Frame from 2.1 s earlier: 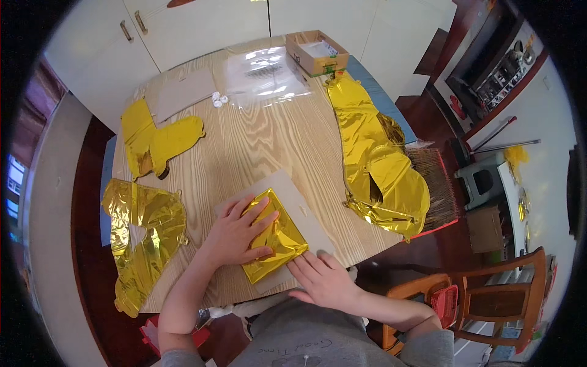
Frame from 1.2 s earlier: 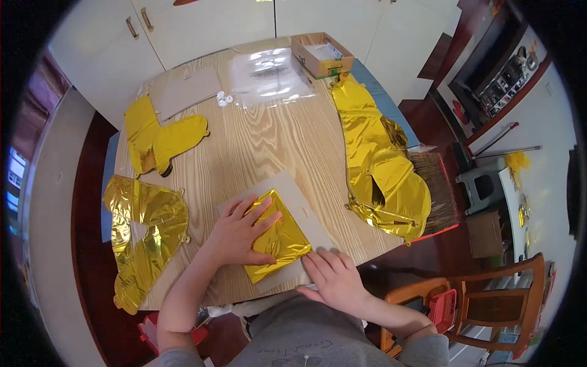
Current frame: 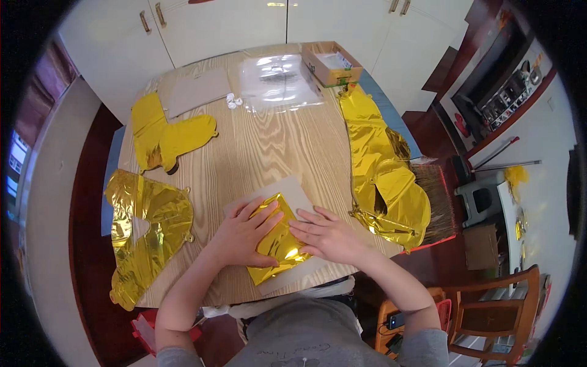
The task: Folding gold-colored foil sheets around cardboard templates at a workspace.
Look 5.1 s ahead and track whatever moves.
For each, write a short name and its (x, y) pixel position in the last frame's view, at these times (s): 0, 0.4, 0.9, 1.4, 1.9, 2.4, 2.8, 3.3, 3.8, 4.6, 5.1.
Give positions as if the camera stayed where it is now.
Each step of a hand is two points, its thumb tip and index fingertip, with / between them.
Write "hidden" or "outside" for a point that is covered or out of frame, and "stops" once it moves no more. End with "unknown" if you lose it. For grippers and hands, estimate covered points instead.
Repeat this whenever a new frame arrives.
folded gold foil balloon: (278, 239) (279, 239) (274, 240) (268, 237) (268, 236) (256, 232) (260, 221) (262, 212) (266, 217) stops
right hand: (302, 252)/(292, 228) (309, 259)/(296, 220) (314, 254)/(302, 244) (310, 249)/(309, 244) (289, 222)/(283, 208) (285, 220)/(265, 179) (290, 203)/(293, 155) (270, 209)/(263, 202) (246, 183)/(258, 182) (250, 181)/(259, 180) (252, 178)/(260, 177)

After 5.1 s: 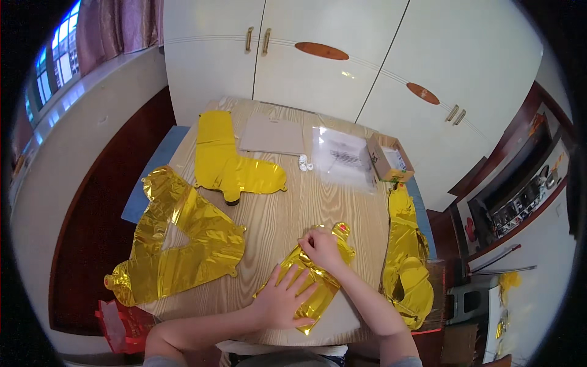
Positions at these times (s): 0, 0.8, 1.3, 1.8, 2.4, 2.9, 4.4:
gray cardboard template: (337, 317) (337, 317) (337, 317) (337, 317) (337, 317) (337, 317) (377, 341)
left hand: (314, 322)/(316, 285) (314, 324)/(312, 291) (312, 323)/(312, 289) (311, 323)/(312, 289) (313, 322)/(315, 285) (311, 321)/(314, 283) (306, 306)/(299, 272)
right hand: (301, 239)/(308, 240) (292, 268)/(291, 256) (287, 272)/(283, 256) (288, 266)/(293, 252) (298, 249)/(303, 242) (345, 251)/(349, 235) (399, 344)/(398, 344)

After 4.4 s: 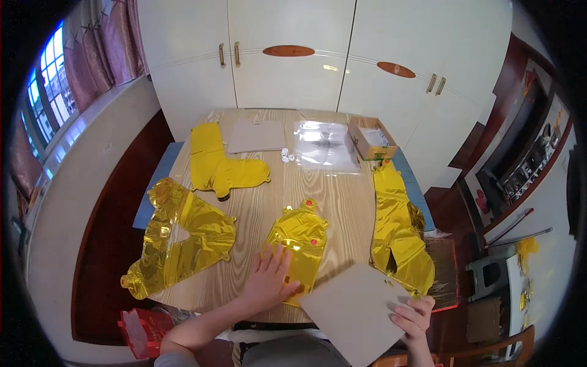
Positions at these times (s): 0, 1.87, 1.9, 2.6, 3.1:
folded gold foil balloon: (297, 250) (302, 224) stops
gray cardboard template: (360, 312) (287, 280) stops
left hand: (298, 285)/(288, 253) (293, 296)/(290, 264) (294, 296)/(290, 264) (295, 296)/(293, 263) (297, 296)/(296, 266)
right hand: (392, 318)/(390, 318) (285, 243)/(275, 236) (285, 243)/(276, 236) (283, 243)/(274, 236) (281, 251)/(271, 242)

